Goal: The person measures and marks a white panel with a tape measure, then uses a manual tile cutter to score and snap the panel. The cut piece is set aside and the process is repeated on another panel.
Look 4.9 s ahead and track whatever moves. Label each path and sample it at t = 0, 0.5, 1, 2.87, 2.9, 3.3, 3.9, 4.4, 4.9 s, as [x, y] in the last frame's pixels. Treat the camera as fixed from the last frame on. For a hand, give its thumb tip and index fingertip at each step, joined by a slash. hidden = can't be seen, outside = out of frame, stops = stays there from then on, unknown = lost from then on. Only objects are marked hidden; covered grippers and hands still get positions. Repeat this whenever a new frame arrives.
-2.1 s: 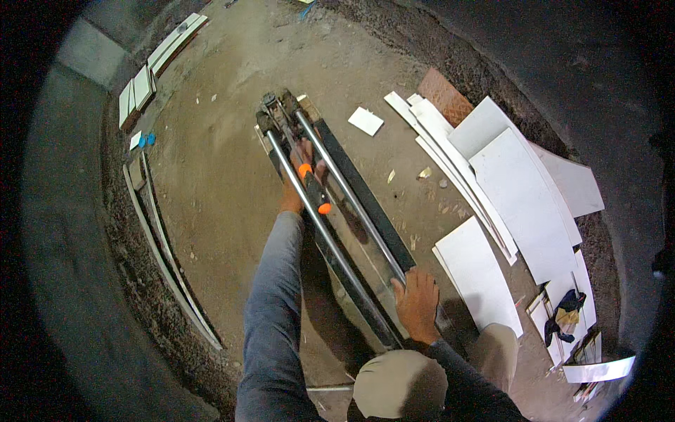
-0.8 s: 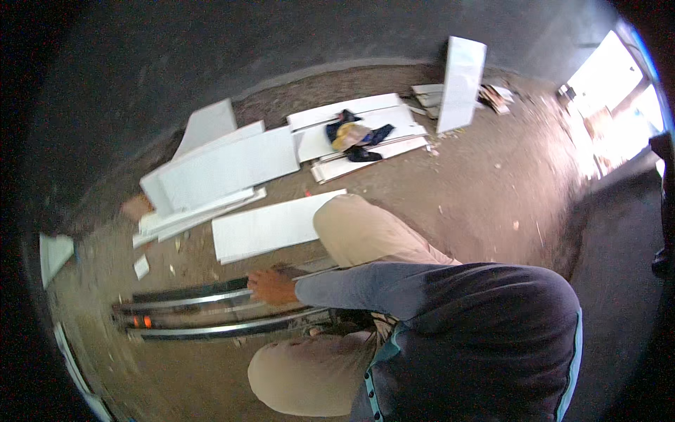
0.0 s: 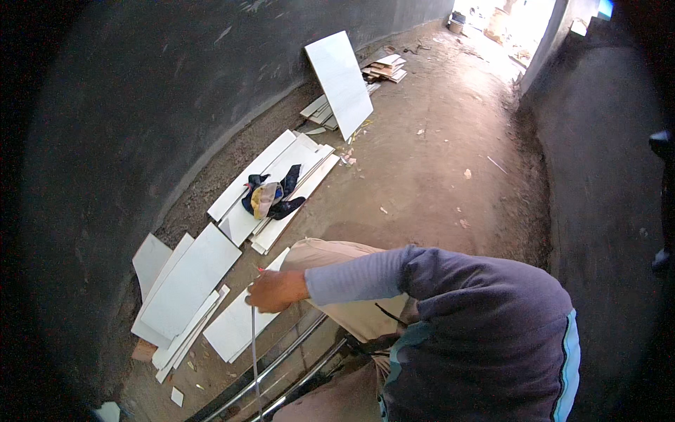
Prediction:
large white rectangular tile: [340, 83] [340, 83] [340, 83] [347, 74] [346, 75] [346, 76] [375, 77] [413, 43] outside
long metal ruler: [254, 348] [244, 281] [225, 304] stops
left hand: [259, 414]/[247, 410] [226, 330]/[213, 319] [337, 353]/[333, 324] [337, 44]/[325, 39] [337, 46]/[325, 40] [346, 48]/[327, 42] [378, 40]/[371, 48] outside unknown
right hand: [265, 310]/[263, 300] [297, 273]/[297, 260] [301, 274]/[301, 261] [477, 110]/[470, 115] [477, 111]/[470, 115] [476, 109]/[469, 113] [475, 106]/[467, 110] [446, 15]/[436, 27] outside

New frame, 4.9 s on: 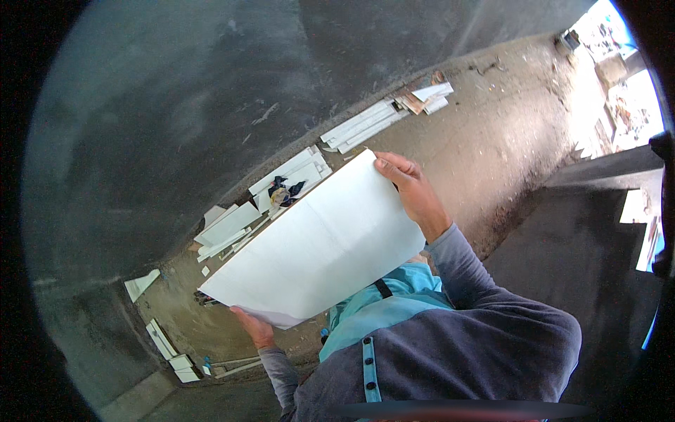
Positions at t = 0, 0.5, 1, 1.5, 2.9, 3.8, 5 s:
large white rectangular tile: [316, 245] [305, 275] [298, 264] [299, 269] [363, 151] [358, 134] [349, 133]
left hand: [234, 309]/[236, 293] [242, 307]/[245, 293] [231, 309]/[239, 296] [237, 332]/[239, 329] [349, 156]/[345, 154] [347, 131]/[345, 132] [339, 122]/[332, 114]
right hand: [377, 162]/[365, 160] [338, 211]/[319, 189] [343, 195]/[329, 174] [384, 164]/[377, 154] [466, 256]/[461, 262] [453, 216]/[449, 222] [472, 223]/[467, 227]

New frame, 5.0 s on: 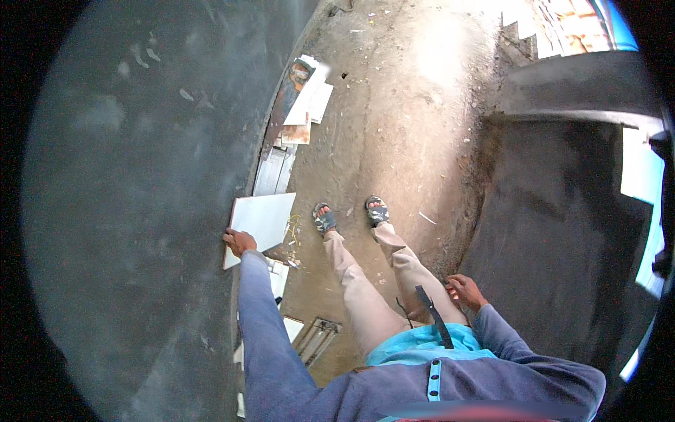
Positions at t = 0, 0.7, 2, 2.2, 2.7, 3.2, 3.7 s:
left hand: [242, 231]/[229, 226] [371, 243]/[365, 240] [416, 364]/[416, 358] [404, 366]/[405, 359] [386, 394]/[387, 388] [359, 369]/[356, 366] [344, 360]/[342, 354]
right hand: [450, 279]/[446, 279] [479, 223]/[478, 221] [369, 322]/[370, 316] [360, 322]/[362, 318] [298, 362]/[301, 357] [310, 337]/[310, 333] [280, 317]/[276, 313]

